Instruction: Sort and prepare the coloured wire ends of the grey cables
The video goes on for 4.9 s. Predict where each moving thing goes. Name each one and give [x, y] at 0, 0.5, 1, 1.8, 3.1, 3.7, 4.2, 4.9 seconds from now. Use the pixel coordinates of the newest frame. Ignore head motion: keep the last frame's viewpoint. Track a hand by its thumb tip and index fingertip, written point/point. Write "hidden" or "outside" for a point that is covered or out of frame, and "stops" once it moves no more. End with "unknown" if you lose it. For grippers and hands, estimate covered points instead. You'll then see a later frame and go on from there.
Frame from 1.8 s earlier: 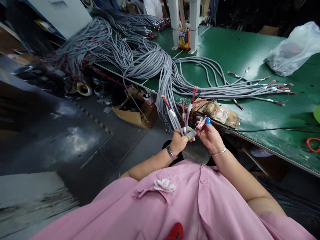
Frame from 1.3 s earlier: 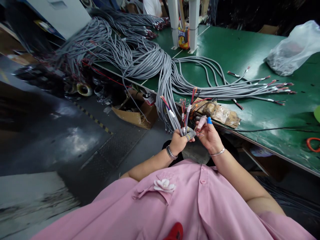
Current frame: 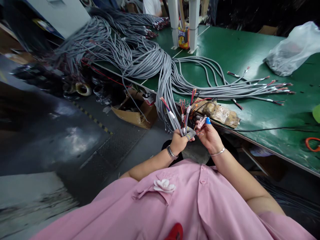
right hand: [206, 117]/[201, 120] [206, 118]/[202, 121] [208, 118]/[201, 123] [212, 118]/[201, 122] [201, 131]/[198, 132] [207, 117]/[201, 121] [212, 117]/[201, 122] [206, 117]/[201, 121]

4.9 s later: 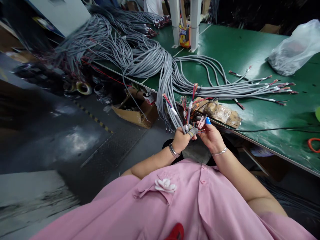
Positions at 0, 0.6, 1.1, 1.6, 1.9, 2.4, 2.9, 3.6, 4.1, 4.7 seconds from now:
bunch of grey cables with coloured wire ends: [181, 121] [177, 124] [183, 128] [181, 125] [183, 127] [179, 125] [176, 123] [182, 122] stops
left hand: [198, 129]/[195, 136] [194, 133]/[191, 140] [197, 143]/[194, 143] [196, 137]/[195, 140] [198, 140]/[195, 141] [195, 135]/[195, 139] [193, 132]/[193, 136] [199, 132]/[197, 137] [198, 134]/[195, 140] [198, 133]/[195, 140]
right hand: [207, 117]/[202, 121] [206, 125]/[200, 129] [195, 136]/[194, 136] [197, 135]/[197, 135] [195, 135]/[195, 135] [197, 133]/[197, 134] [212, 122]/[202, 127] [208, 117]/[201, 122] [213, 117]/[201, 122] [208, 120]/[200, 124]

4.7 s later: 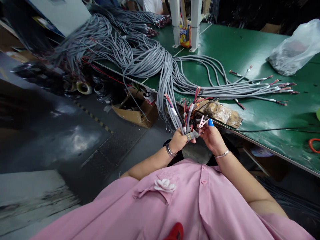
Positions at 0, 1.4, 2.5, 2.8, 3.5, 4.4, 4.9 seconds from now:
left hand: [199, 133]/[196, 140] [198, 131]/[196, 138] [197, 140]/[195, 142] unknown
right hand: [209, 121]/[201, 124] [210, 117]/[201, 121] [196, 135]/[194, 135] [195, 137]/[194, 134] [198, 136]/[196, 134] [208, 121]/[201, 126] [208, 117]/[202, 121]

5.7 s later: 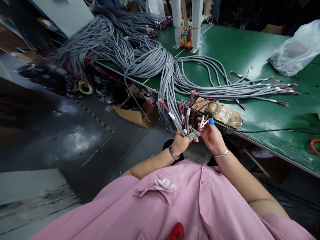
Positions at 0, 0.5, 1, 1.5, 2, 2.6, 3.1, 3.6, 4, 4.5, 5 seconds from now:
right hand: [210, 119]/[202, 123] [209, 116]/[202, 121] [211, 119]/[202, 123] [209, 117]/[204, 121] [208, 117]/[203, 120] [209, 117]/[203, 120] [211, 116]/[203, 120] [208, 121]/[202, 124] [199, 131]/[196, 134] [202, 128]/[201, 131] [211, 119]/[203, 123]

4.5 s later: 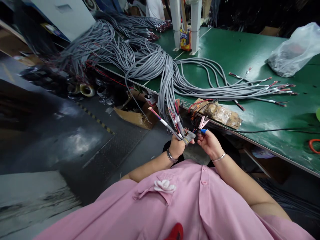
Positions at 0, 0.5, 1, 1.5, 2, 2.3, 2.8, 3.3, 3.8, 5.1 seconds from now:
bunch of grey cables with coloured wire ends: [174, 126] [177, 124] [180, 123] [175, 123] [161, 121] [163, 119] [171, 127] [176, 134] [140, 106] [183, 130]
left hand: [194, 134]/[194, 139] [197, 132]/[197, 137] [199, 133]/[198, 136] [193, 134]/[196, 132] [175, 127]/[182, 125] [179, 129]/[185, 130] [196, 141]/[196, 138] [184, 162]/[193, 146] [157, 125]/[161, 124] [196, 143]/[192, 148]
right hand: [202, 128]/[201, 132] [211, 119]/[203, 124] [211, 117]/[203, 122] [209, 125]/[206, 126] [204, 131]/[203, 132] [195, 141]/[193, 138] [184, 142]/[183, 123] [216, 156]/[208, 152] [213, 165]/[205, 158] [194, 137]/[194, 138]

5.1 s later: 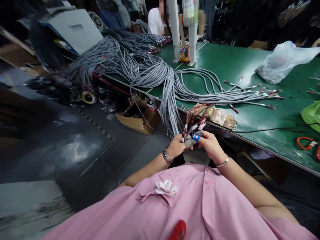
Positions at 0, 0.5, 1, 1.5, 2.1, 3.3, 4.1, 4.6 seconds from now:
bunch of grey cables with coloured wire ends: [184, 131] [183, 130] [176, 125] [181, 129] [183, 123] [186, 123] stops
left hand: [196, 142]/[193, 147] [195, 142]/[191, 146] [190, 135]/[189, 141] [193, 139]/[191, 145] [195, 136]/[193, 139] [199, 136]/[196, 140] stops
right hand: [194, 137]/[195, 138] [191, 136]/[192, 139] [193, 137]/[194, 139] [193, 136]/[193, 138] [207, 124]/[200, 128] [211, 119]/[201, 124] [208, 118]/[201, 125] [212, 118]/[202, 125]

